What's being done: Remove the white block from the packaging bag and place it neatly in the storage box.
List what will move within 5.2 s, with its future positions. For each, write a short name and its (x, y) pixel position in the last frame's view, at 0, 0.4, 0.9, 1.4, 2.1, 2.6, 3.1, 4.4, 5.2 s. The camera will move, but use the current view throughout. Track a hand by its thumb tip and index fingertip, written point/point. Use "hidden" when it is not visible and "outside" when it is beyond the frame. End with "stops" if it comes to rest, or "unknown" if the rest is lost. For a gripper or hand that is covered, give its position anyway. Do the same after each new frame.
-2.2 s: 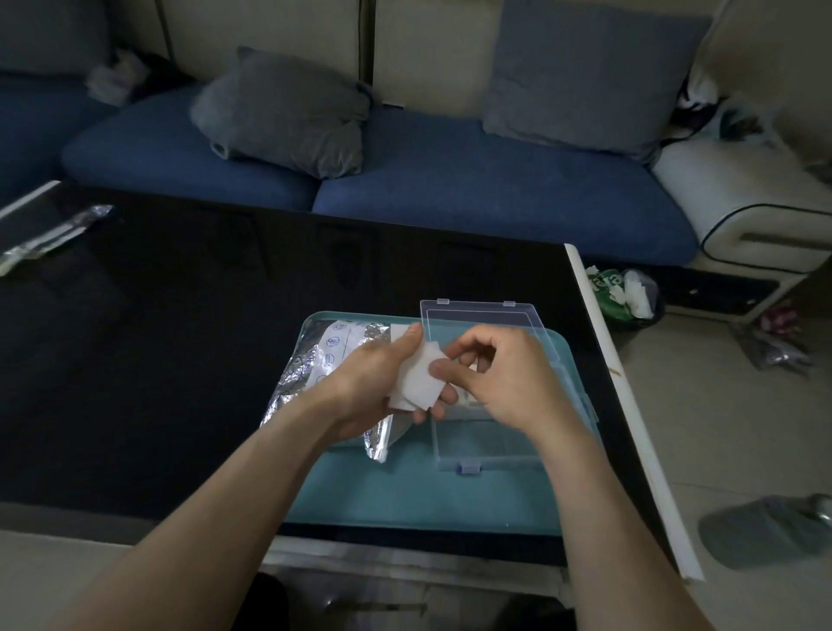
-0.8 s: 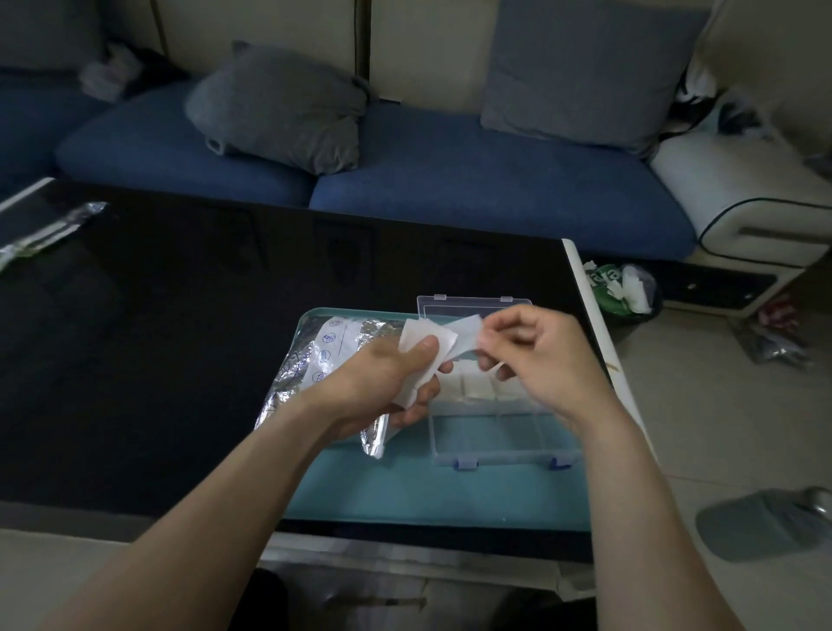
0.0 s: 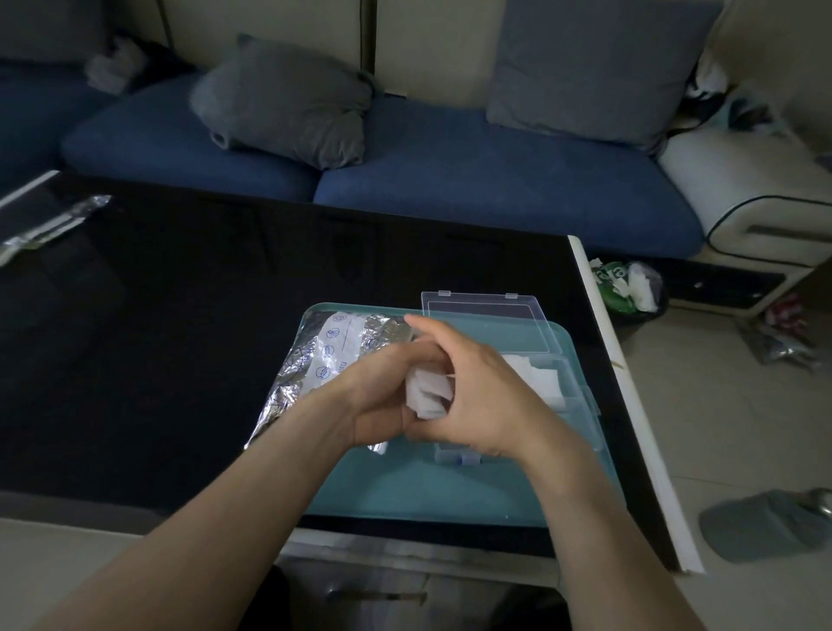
silver foil packaging bag: (328, 360) (328, 360) (328, 360) (328, 360) (328, 360) (339, 375) (344, 380) (346, 374) (303, 358)
stack of white square pads: (428, 392) (427, 389) (435, 382) (535, 339) (544, 377) (545, 379) (546, 382) (546, 382) hidden
stack of white square pads: hidden hidden hidden hidden hidden hidden hidden (424, 346) (445, 343)
left hand: (457, 359)/(471, 364) (465, 373)/(469, 366) (479, 398)/(480, 378) (493, 401)/(492, 375) (478, 411)/(480, 395) (413, 355)/(377, 328) (338, 345)/(336, 353) (338, 340)/(340, 325) (427, 341)/(421, 321)
right hand: (404, 431)/(400, 315) (401, 427)/(400, 311) (420, 431)/(417, 325) (553, 336)/(552, 317) (554, 366)/(553, 350) (485, 343)/(485, 326) (401, 389)/(397, 341) (436, 350)/(440, 343) (456, 350)/(465, 317)

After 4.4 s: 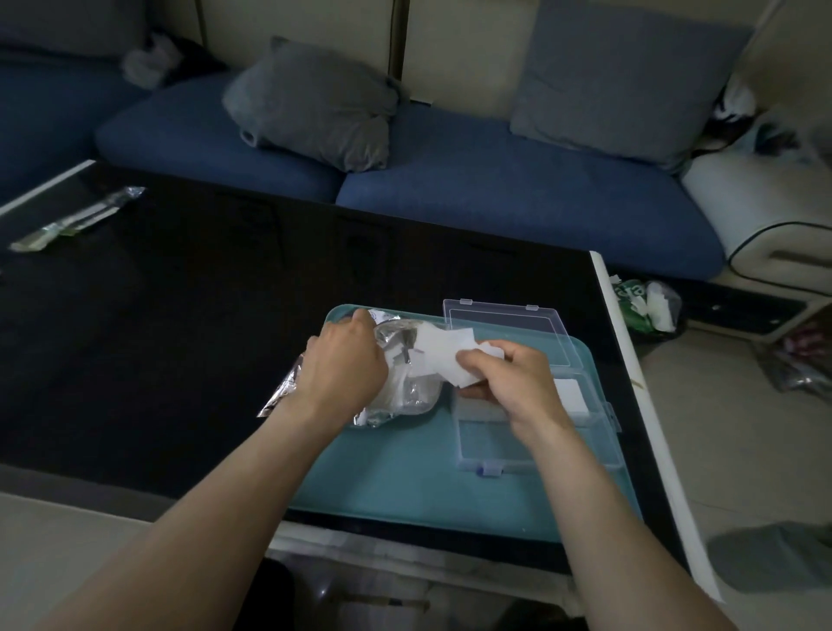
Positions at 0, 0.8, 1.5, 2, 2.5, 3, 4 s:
silver foil packaging bag: (377, 377) (349, 360) stops
stack of white square pads: (450, 354) (475, 353) (479, 335) (477, 352) (469, 355) (468, 341) (459, 347)
left hand: (366, 343)/(368, 328) (457, 349)/(451, 329) (436, 343)/(427, 340) (447, 363)/(464, 354) (473, 373)/(472, 360) (455, 341)/(466, 335) (456, 343)/(467, 336)
right hand: (462, 359)/(467, 352) (485, 360)/(495, 328) (524, 323)/(528, 309) (504, 337)/(504, 313) (496, 333)/(500, 319) (490, 341)/(498, 334) (477, 339)/(488, 343)

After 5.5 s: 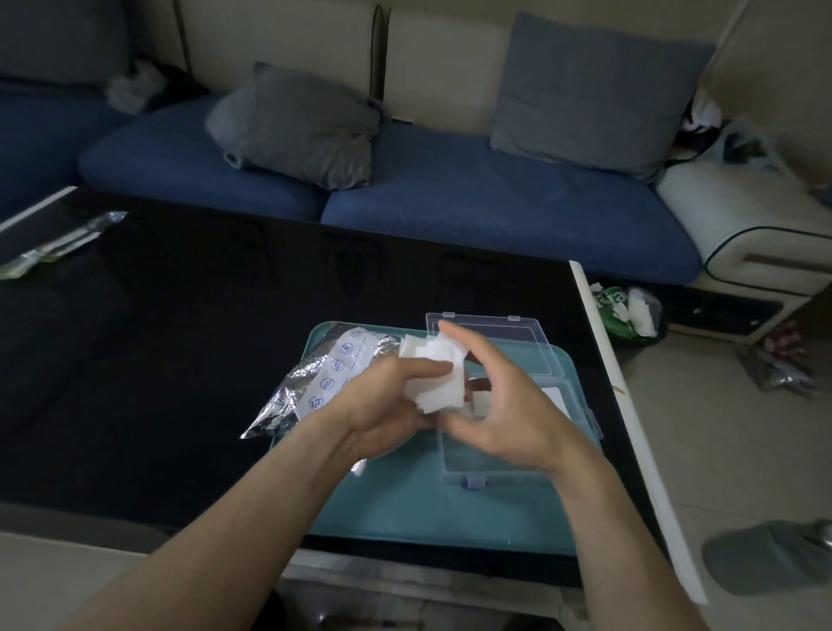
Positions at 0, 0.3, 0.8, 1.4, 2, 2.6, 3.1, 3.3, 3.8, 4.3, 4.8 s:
stack of white square pads: (435, 373) (430, 379) (433, 386) (430, 398) (431, 382) (437, 391) (464, 381) (454, 397) (451, 372) (434, 398) (452, 400)
left hand: (456, 372)/(473, 364) (459, 367)/(467, 363) (461, 392)/(469, 376) (462, 371)/(479, 363) (408, 366)/(429, 357) (454, 333)/(498, 375) (448, 361)/(462, 383) (451, 347)/(476, 384) (437, 337)/(467, 371) (432, 342)/(474, 384) (447, 352)/(469, 388)
right hand: (435, 411)/(437, 325) (434, 410)/(429, 328) (485, 333)/(486, 307) (417, 440)/(433, 321) (450, 397)/(463, 319) (459, 375)/(465, 370) (500, 369)/(509, 357) (473, 381)/(481, 368) (493, 355)/(496, 343) (433, 396)/(440, 374) (461, 406)/(475, 360)

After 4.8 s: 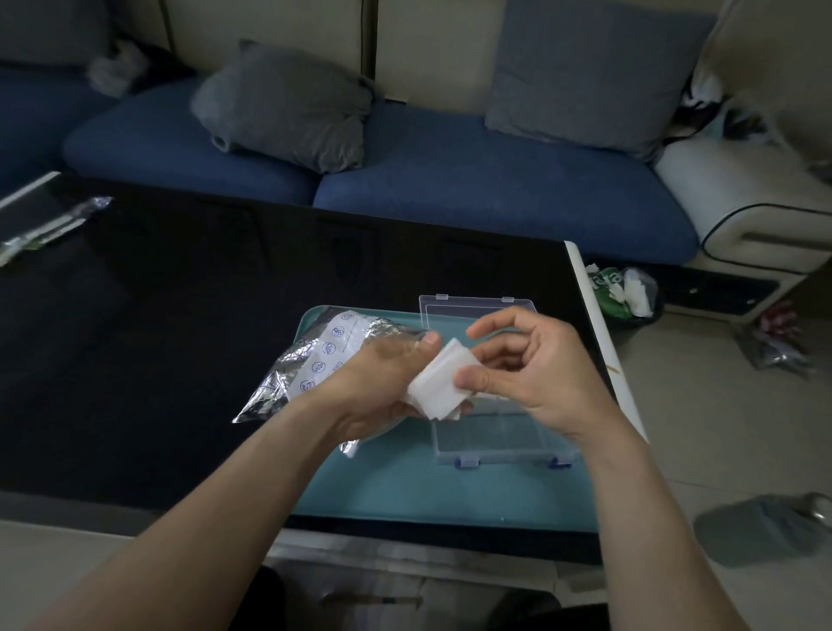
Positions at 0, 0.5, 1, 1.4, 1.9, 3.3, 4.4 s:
stack of white square pads: (442, 380) (437, 363) (437, 359) (432, 349) (415, 345) (437, 394) (444, 384)
left hand: (437, 332)/(460, 368) (436, 345)/(457, 353) (425, 327)/(438, 341) (439, 317)/(449, 341) (444, 317)/(472, 338) (474, 391)/(475, 368) (473, 407)/(447, 334)
right hand: (451, 385)/(466, 339) (460, 349)/(459, 331) (453, 361)/(459, 332) (461, 343)/(470, 320) (432, 352)/(442, 325) (425, 428)/(414, 348) (440, 437)/(434, 381)

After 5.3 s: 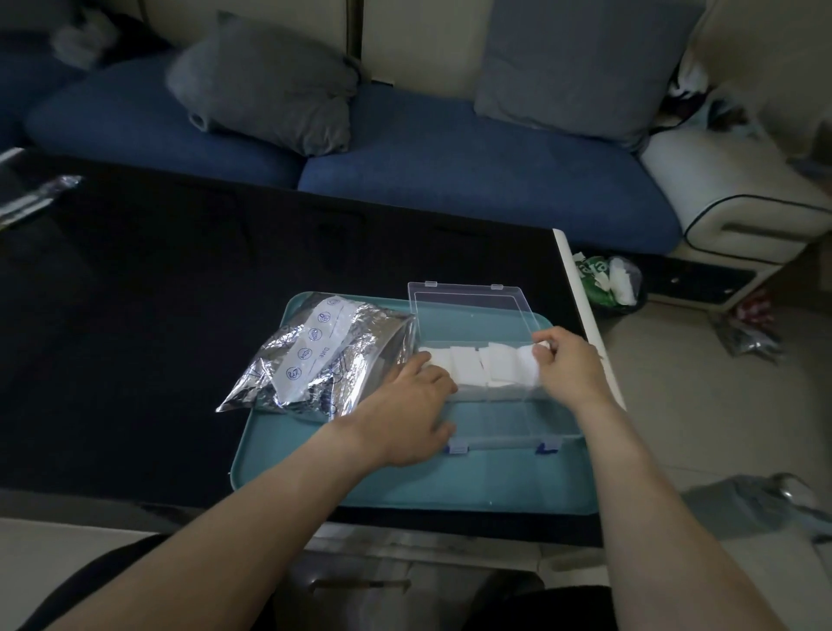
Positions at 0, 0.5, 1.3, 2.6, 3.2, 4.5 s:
silver foil packaging bag: (322, 356) (322, 356) (337, 358) (342, 367) (342, 379) (336, 382)
left hand: (454, 419)/(455, 377) (447, 356)/(454, 354) (316, 331)/(318, 342) (329, 330)/(328, 349) (331, 335)/(328, 351) (358, 339)/(344, 335)
right hand: (539, 349)/(535, 341) (548, 362)/(541, 373) (417, 384)/(391, 370) (375, 362)/(386, 352) (366, 370)/(385, 383) (384, 347)/(388, 345)

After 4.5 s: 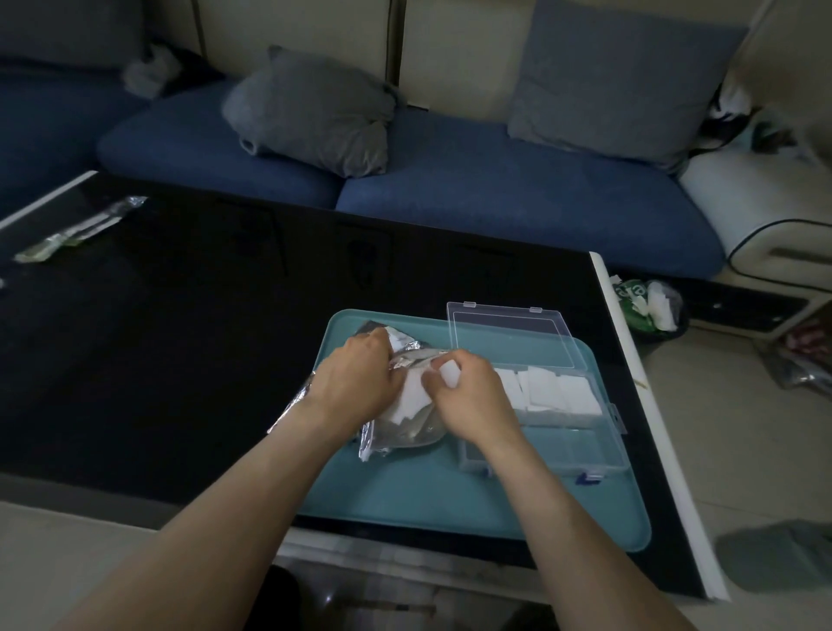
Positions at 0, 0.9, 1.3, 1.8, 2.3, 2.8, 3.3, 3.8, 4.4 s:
silver foil packaging bag: (380, 401) (346, 378) (329, 370) stops
bunch of white square pads: (422, 388) (442, 407) (465, 384) (491, 356) (461, 356) (440, 360) (457, 366) (449, 359) (454, 354)
left hand: (400, 358)/(387, 354) (438, 443)/(454, 366) (417, 399)/(420, 347) (451, 374)/(452, 330) (436, 345)/(443, 332) (442, 349)/(422, 333) (475, 358)/(447, 335) (462, 352)/(444, 338) (448, 340)/(440, 334)
right hand: (426, 368)/(429, 366) (439, 393)/(442, 402) (489, 373)/(490, 376) (522, 351)/(535, 356) (489, 340)/(493, 344) (539, 307)/(489, 340) (494, 317)/(505, 371) (492, 315)/(488, 340) (489, 325)/(494, 327)

